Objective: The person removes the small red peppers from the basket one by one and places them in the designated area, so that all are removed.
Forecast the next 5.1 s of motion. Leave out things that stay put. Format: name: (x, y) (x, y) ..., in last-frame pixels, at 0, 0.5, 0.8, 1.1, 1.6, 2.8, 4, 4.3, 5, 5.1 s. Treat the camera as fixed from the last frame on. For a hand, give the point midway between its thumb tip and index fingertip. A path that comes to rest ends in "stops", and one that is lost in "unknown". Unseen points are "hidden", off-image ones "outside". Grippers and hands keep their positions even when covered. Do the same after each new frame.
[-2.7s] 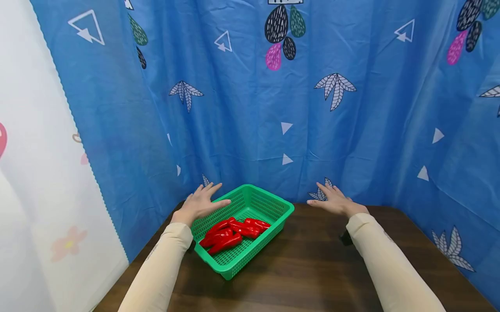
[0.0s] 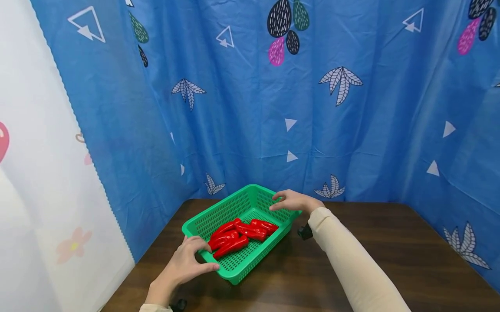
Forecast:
left hand: (213, 263) (213, 267) (211, 268) (208, 272) stops
right hand: (270, 206) (265, 210) (258, 211) (257, 215) (257, 221) (257, 231) (258, 234) (258, 234) (257, 231) (257, 230)

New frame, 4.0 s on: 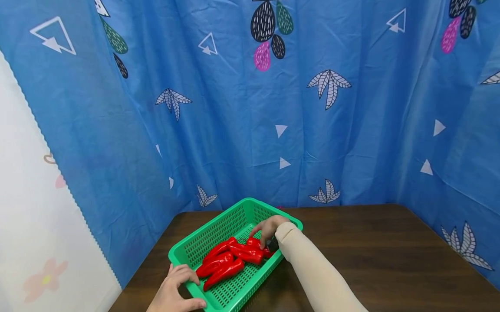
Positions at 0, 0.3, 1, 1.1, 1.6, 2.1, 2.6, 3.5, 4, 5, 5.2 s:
small red pepper: (259, 247) (259, 247) (258, 243) (258, 243) (257, 240) (256, 237) (254, 230) (260, 223) (275, 218) (308, 217) (312, 220)
right hand: (254, 247) (254, 247) (253, 243) (253, 243) (252, 240) (250, 235) (247, 225) (255, 211) (272, 206) (309, 206) (313, 209)

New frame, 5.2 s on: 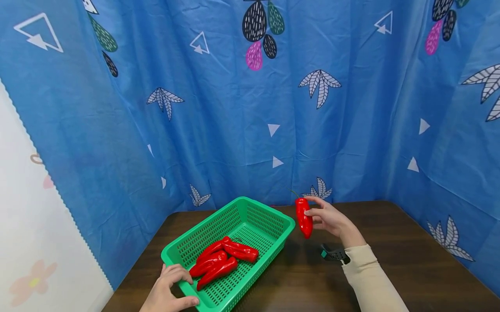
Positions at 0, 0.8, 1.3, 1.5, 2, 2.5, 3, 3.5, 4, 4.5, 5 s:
small red pepper: (304, 218) (309, 235) (309, 238) (307, 240) stops
right hand: (305, 206) (312, 225) (311, 229) (310, 230) (309, 232) (309, 233) (309, 234) (314, 230) (301, 209) (272, 197) (252, 209)

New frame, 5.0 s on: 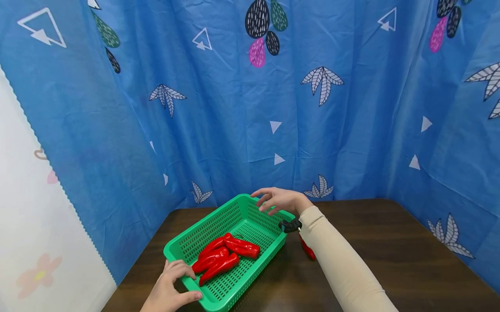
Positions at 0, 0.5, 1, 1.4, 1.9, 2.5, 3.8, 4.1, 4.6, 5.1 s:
right hand: (253, 206) (245, 218) (238, 231) (238, 235) (237, 238) (239, 246) (241, 250) (241, 250) (242, 249) (241, 244)

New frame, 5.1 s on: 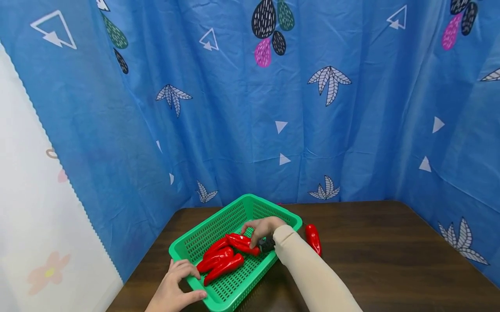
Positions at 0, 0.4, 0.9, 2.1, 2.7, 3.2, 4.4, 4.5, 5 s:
small red pepper: (243, 244) (241, 242) (237, 239) (235, 232) (238, 226) (245, 226) (266, 221) (269, 220) (279, 218)
right hand: (245, 245) (242, 242) (239, 240) (237, 232) (241, 227) (250, 226) (272, 222) (274, 222) (285, 220)

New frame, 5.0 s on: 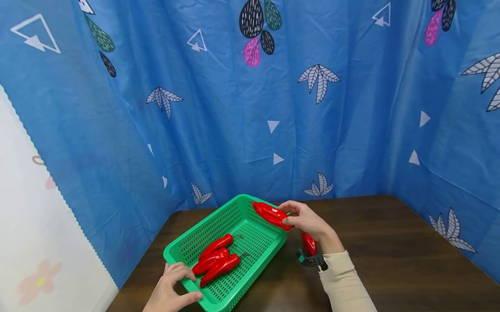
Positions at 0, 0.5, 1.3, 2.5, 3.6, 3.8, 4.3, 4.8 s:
small red pepper: (273, 216) (277, 213) (290, 206) (303, 203) (318, 214) (320, 216) (327, 223) (327, 228)
right hand: (279, 218) (285, 216) (301, 207) (319, 200) (330, 200) (329, 199) (329, 202) (325, 209)

